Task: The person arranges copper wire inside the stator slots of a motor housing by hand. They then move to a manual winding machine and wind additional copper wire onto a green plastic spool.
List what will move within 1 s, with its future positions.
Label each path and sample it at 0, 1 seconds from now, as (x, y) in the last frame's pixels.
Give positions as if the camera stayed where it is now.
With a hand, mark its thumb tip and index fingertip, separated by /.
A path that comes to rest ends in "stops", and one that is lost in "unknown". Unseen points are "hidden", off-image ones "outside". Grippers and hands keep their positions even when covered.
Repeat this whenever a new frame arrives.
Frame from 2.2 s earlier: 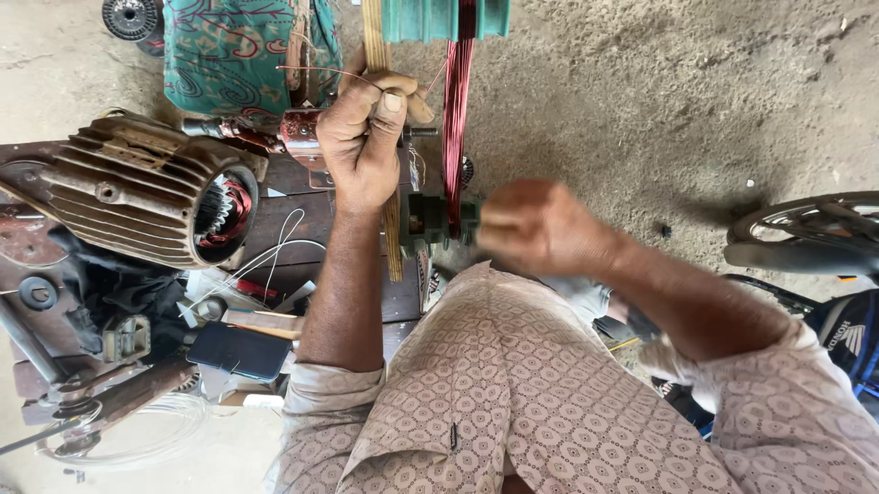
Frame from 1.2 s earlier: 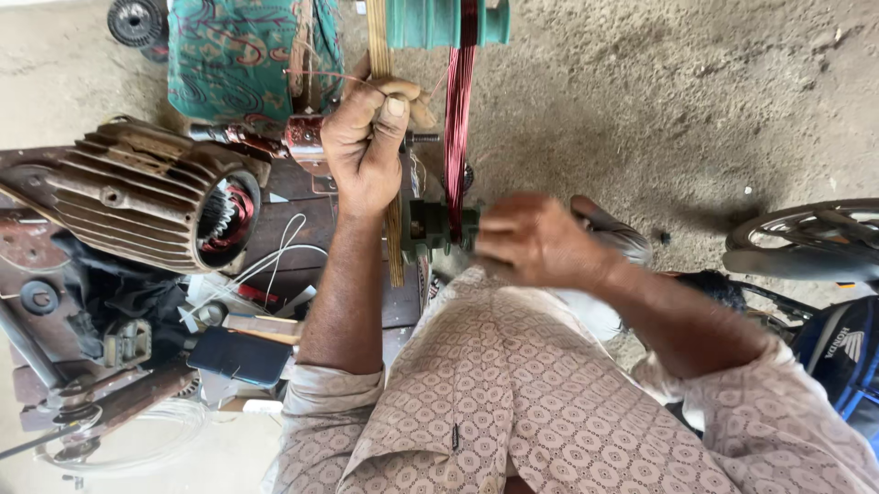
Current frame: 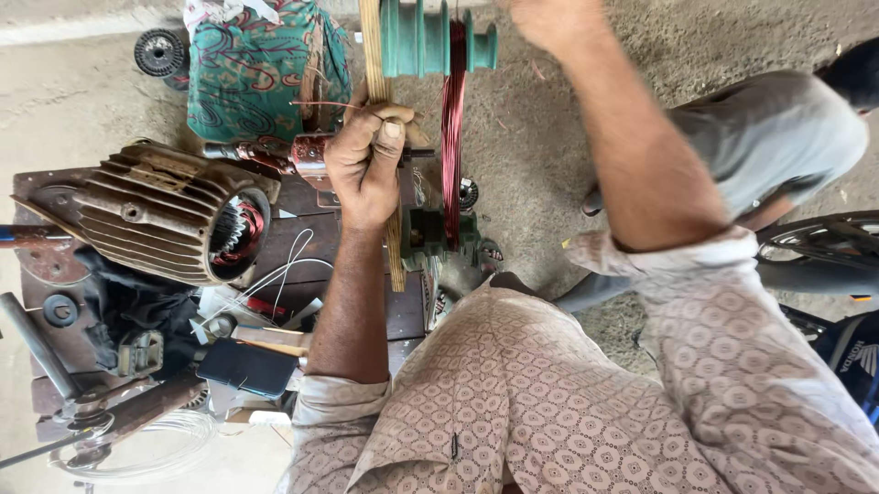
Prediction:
right hand: outside (495, 5)/(492, 12)

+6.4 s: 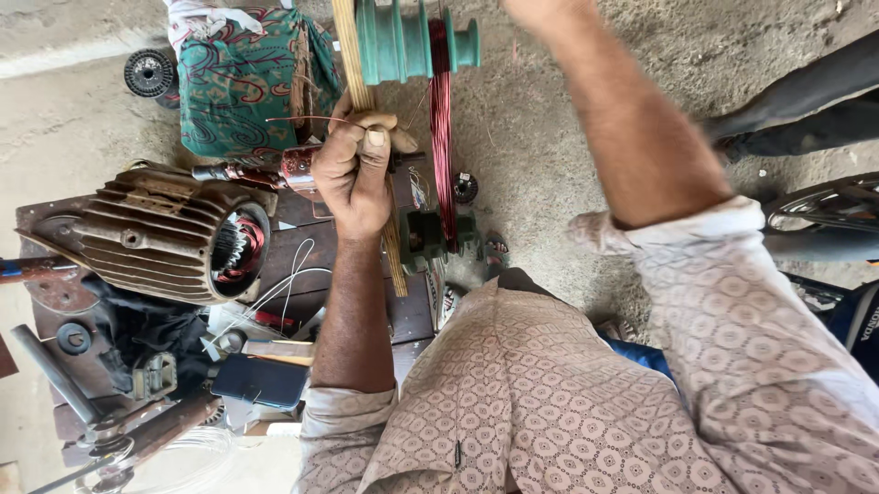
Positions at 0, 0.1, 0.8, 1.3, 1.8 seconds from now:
left hand: (383, 127)/(394, 125) (382, 125)/(393, 124) (383, 125)/(394, 126) (383, 124)/(394, 124) (434, 153)/(394, 121)
right hand: (460, 20)/(459, 23) (467, 69)/(466, 72) (468, 127)/(495, 124) (459, 184)/(464, 195) (461, 169)/(467, 180)

